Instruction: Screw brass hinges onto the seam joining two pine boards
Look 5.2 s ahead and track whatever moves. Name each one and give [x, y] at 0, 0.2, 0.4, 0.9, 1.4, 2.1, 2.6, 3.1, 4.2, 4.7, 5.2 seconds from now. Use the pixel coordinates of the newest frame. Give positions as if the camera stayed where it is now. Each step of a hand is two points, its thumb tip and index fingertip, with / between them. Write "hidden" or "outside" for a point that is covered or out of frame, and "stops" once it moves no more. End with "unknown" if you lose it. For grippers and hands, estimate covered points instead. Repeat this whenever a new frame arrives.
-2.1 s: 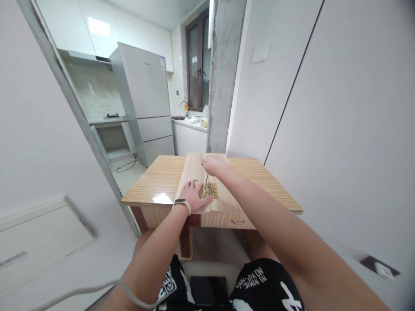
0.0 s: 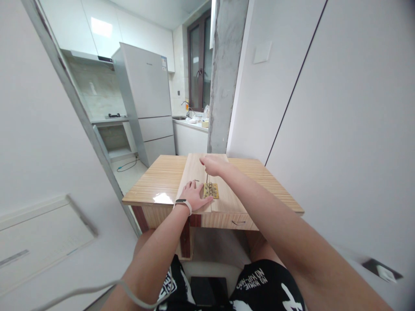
screwdriver with yellow and black handle: [207, 175] [208, 175] [209, 175] [207, 174] [209, 175] [208, 175] [208, 175] [207, 175] [226, 182] stops
left hand: [212, 198]/[204, 184] [212, 198]/[204, 184] [212, 198]/[204, 184] [212, 198]/[204, 184] [212, 198]/[204, 184] [212, 198]/[204, 184] [212, 198]/[203, 184] [212, 198]/[203, 184] [213, 198]/[212, 184] [213, 188]/[212, 183] [208, 181]/[209, 184]

